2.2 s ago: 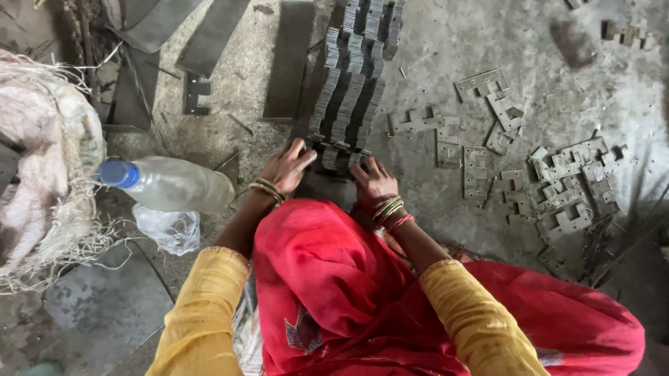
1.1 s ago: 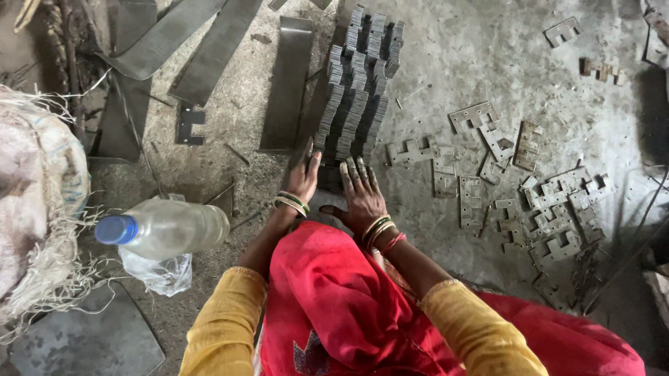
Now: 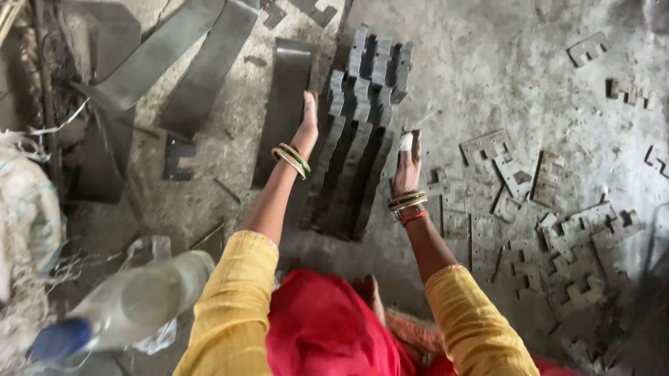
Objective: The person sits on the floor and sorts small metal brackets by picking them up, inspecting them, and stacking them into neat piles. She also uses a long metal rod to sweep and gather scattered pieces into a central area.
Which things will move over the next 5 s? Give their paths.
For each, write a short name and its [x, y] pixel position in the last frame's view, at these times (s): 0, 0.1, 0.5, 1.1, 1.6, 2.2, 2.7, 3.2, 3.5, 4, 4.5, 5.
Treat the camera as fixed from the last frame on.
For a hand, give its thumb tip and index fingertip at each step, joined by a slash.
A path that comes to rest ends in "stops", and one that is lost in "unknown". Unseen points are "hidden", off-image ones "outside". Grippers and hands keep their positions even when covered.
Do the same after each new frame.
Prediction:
bunch of notched metal brackets: hidden hidden hidden hidden hidden hidden hidden hidden [395, 187] [418, 212] [409, 212] [420, 213]
left hand: [310, 101]/[319, 94] [309, 78]/[318, 77] [325, 23]/[327, 24] [331, 23]/[347, 23] [307, 50]/[327, 52] [292, 113]/[308, 106] [336, 153]/[316, 129] [404, 171]/[395, 163] [409, 165]/[401, 168] [435, 190]/[425, 189] [433, 194]/[422, 190] [430, 184]/[423, 187]
right hand: [406, 142]/[408, 130] [410, 122]/[416, 108] [420, 62]/[430, 56] [402, 59]/[407, 45] [402, 97]/[416, 81] [373, 150]/[397, 127] [364, 180]/[395, 156] [418, 203]/[412, 178] [453, 177]/[457, 172] [440, 231]/[450, 220] [443, 233]/[458, 214] [479, 220]/[480, 219]

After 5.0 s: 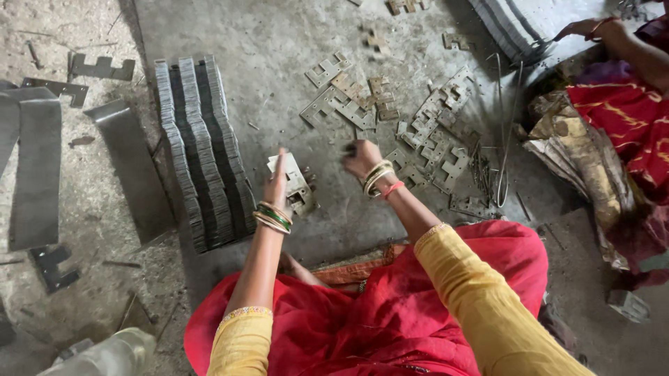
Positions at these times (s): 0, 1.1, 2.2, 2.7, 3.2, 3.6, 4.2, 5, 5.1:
bunch of notched metal brackets: [292, 183] [320, 194] [323, 201] [311, 196] [314, 199] [315, 185] [328, 188] [311, 184] [312, 183]
left hand: [281, 157]/[284, 161] [323, 182]/[322, 170] [328, 185]/[322, 178] [319, 186]/[312, 179] [322, 192]/[314, 185] [320, 173]/[307, 171] [327, 177]/[315, 170] [288, 162]/[294, 157] [287, 161]/[294, 156]
right hand: [342, 162]/[344, 161] [393, 182]/[406, 170] [440, 172]/[449, 175] [482, 119]/[484, 117] [423, 120]/[426, 120] [389, 141]/[385, 134] [423, 173]/[414, 162] [375, 156]/[377, 147] [369, 150]/[365, 142]

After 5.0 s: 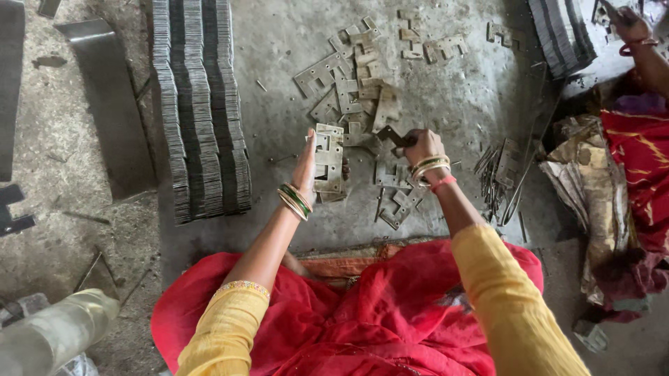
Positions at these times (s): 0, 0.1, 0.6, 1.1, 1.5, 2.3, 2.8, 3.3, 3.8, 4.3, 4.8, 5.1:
left hand: [311, 134]/[314, 127] [310, 132]/[315, 125] [301, 130]/[325, 132] [298, 128]/[313, 125] [294, 134]/[297, 126] [313, 142]/[324, 133] [319, 140]/[329, 134] [317, 141]/[323, 133] [311, 138]/[318, 129] [295, 136]/[298, 125] [298, 135]/[307, 126] [308, 136]/[325, 140]
right hand: [400, 145]/[405, 135] [400, 139]/[398, 129] [379, 122]/[401, 117] [397, 137]/[396, 127] [361, 160]/[364, 141] [413, 211]/[396, 201] [406, 175]/[396, 159] [407, 173]/[402, 150] [376, 132]/[399, 118] [389, 162]/[401, 158] [385, 146]/[394, 143] [363, 156]/[370, 137]

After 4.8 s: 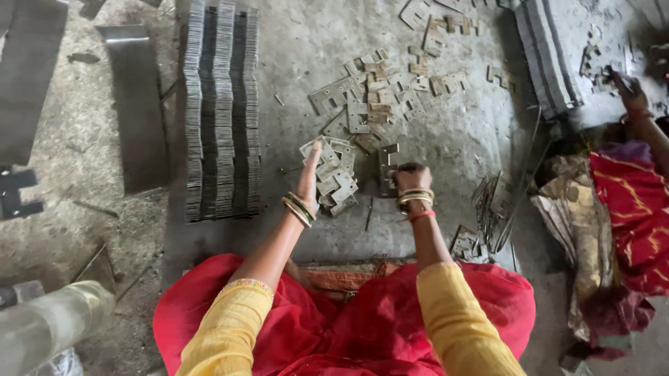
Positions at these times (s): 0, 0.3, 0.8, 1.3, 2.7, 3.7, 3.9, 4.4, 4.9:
bunch of notched metal brackets: [334, 174] [331, 178] [353, 217] [353, 207] [351, 191] [354, 203] stops
left hand: [314, 148]/[320, 142] [322, 150]/[335, 156] [346, 213]/[349, 207] [339, 164]/[335, 159] [203, 205]/[200, 200] [205, 189]/[202, 198] [212, 191]/[198, 173] [208, 192]/[192, 173] [206, 186]/[188, 167]
right hand: [391, 167]/[399, 165] [372, 173]/[380, 156] [351, 229]/[374, 192] [353, 212]/[369, 185] [360, 213]/[364, 192] [254, 211]/[249, 195] [254, 208]/[247, 192] [233, 236]/[230, 190] [234, 242]/[225, 184]

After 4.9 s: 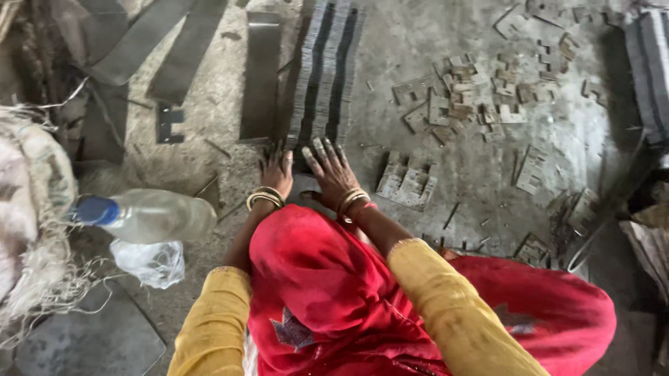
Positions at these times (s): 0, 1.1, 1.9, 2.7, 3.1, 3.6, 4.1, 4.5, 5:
flat notched metal bracket: [532, 169] [532, 169] [532, 169] [532, 169] [532, 169] [532, 169] [532, 169] [532, 169] [547, 180]
left hand: [291, 153]/[281, 138] [293, 153]/[284, 139] [297, 150]/[288, 136] [300, 152]/[291, 136] [293, 147]/[290, 137] [301, 149]/[290, 132] [302, 152]/[291, 133] [352, 130]/[335, 120] [415, 120]/[416, 127]
right hand: [304, 194]/[307, 144] [403, 200]/[414, 175] [403, 198]/[421, 172] [369, 178]/[370, 165] [322, 172]/[314, 153] [308, 182]/[312, 137] [313, 191]/[313, 141] [392, 182]/[395, 162] [533, 186]/[548, 186]

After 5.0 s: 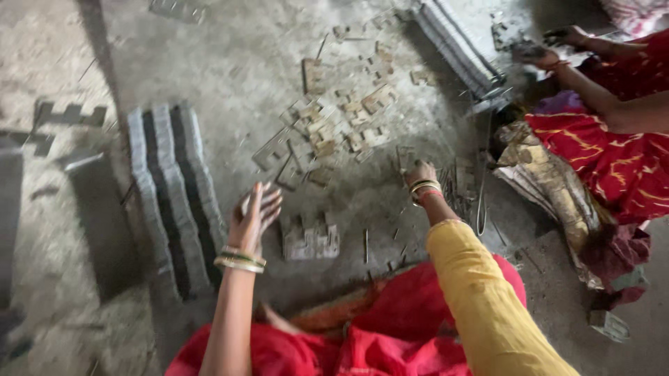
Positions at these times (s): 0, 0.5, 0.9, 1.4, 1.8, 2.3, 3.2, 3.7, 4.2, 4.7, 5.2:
flat notched metal bracket: [409, 162] [377, 189] [376, 191] [319, 192] [282, 199] [285, 192] stops
left hand: [256, 186]/[268, 185] [269, 190]/[273, 191] [281, 191]/[283, 193] [294, 201]/[301, 206] [294, 201]/[289, 187] [291, 196]/[286, 186] [291, 196]/[285, 178] stops
right hand: [404, 170]/[415, 163] [393, 187]/[395, 190] [388, 196]/[390, 183] [341, 218]/[328, 205] [350, 262]/[357, 261] [382, 207]/[388, 204] [383, 213]/[378, 199] stops

